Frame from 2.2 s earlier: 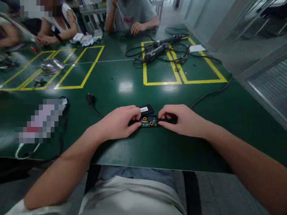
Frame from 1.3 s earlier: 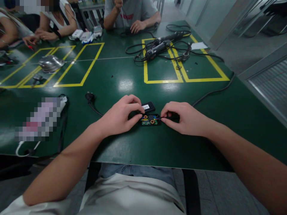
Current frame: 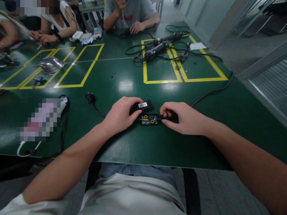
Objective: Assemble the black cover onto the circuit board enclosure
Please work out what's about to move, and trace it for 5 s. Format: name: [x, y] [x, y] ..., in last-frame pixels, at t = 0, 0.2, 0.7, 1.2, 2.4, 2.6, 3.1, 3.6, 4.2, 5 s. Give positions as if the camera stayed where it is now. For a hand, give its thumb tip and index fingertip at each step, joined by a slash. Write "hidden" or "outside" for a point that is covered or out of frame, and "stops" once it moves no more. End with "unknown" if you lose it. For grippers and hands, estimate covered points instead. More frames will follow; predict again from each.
black cover with white label: [143, 105] [145, 108] [145, 109] [145, 109] [151, 117] [151, 117] [145, 107] stops
left hand: [140, 110]/[143, 104] [140, 112]/[142, 109] [140, 120]/[136, 121] [138, 119]/[138, 120] [144, 124]/[151, 118] [144, 124]/[152, 118] [140, 111]/[143, 107] [143, 120]/[140, 122] [140, 121]/[140, 122] [139, 119]/[140, 122]

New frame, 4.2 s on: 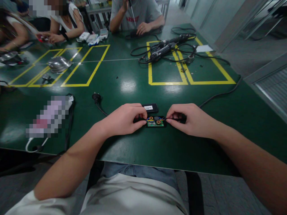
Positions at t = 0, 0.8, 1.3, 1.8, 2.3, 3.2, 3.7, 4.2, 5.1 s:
black cover with white label: [149, 108] [149, 108] [146, 104] [156, 119] [149, 108] [148, 108] [157, 114] [156, 113] [149, 108]
left hand: [143, 122]/[144, 122] [142, 120]/[144, 123] [143, 110]/[147, 104] [151, 124]/[158, 120] [144, 113]/[143, 114] [145, 115]/[146, 116] [150, 119]/[158, 113] [150, 116]/[155, 111] [144, 117]/[142, 118]

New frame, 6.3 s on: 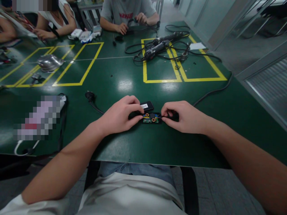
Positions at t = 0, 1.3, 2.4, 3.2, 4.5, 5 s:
black cover with white label: [145, 106] [152, 117] [143, 107] [144, 107] [151, 117] [150, 116]
left hand: [141, 117]/[143, 115] [146, 123]/[155, 118] [139, 119]/[138, 119] [139, 111]/[143, 112] [145, 121]/[152, 116] [138, 113]/[151, 99]

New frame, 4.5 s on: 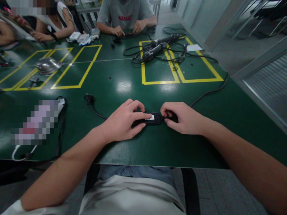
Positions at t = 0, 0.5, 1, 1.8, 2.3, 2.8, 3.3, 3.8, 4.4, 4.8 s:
black cover with white label: [151, 118] [150, 118] [149, 118] [149, 119] [149, 119] [146, 109] [142, 110] stops
left hand: [144, 123]/[151, 118] [137, 115]/[150, 100] [143, 114]/[146, 99] [146, 124]/[153, 120] [145, 124]/[152, 120] [143, 113]/[147, 108] [140, 121]/[138, 120] [138, 121]/[136, 122] [136, 119]/[137, 121] [138, 112]/[144, 111]
right hand: [166, 121]/[166, 119] [166, 122]/[166, 119] [165, 121]/[165, 119] [165, 121]/[165, 121] [164, 121]/[165, 121] [165, 121]/[166, 121] [158, 122]/[159, 120] [159, 120]/[160, 120] [163, 119]/[162, 121] [163, 121]/[165, 121]

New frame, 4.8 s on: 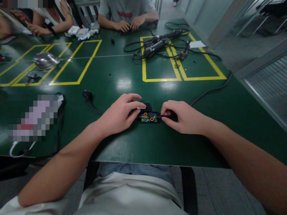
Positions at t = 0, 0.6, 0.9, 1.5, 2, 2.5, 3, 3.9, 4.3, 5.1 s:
black cover with white label: [142, 107] [150, 109] [151, 116] [151, 112] [141, 105] [140, 105] [140, 105] [138, 104] [151, 116] [140, 102]
left hand: [138, 110]/[144, 109] [145, 116]/[153, 109] [146, 121]/[154, 117] [146, 118]/[153, 113] [138, 112]/[137, 113] [140, 117]/[139, 118] [136, 118]/[139, 118] [137, 108]/[141, 103] [147, 120]/[155, 117] [138, 107]/[139, 104]

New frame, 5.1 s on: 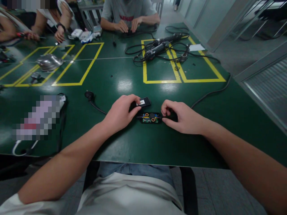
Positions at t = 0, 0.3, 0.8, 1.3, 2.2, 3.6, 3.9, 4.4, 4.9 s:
left hand: [139, 108]/[140, 105] [140, 114]/[139, 115] [139, 117]/[138, 119] [140, 117]/[139, 119] [139, 109]/[144, 105] [139, 109]/[140, 109] [139, 118]/[137, 119] stops

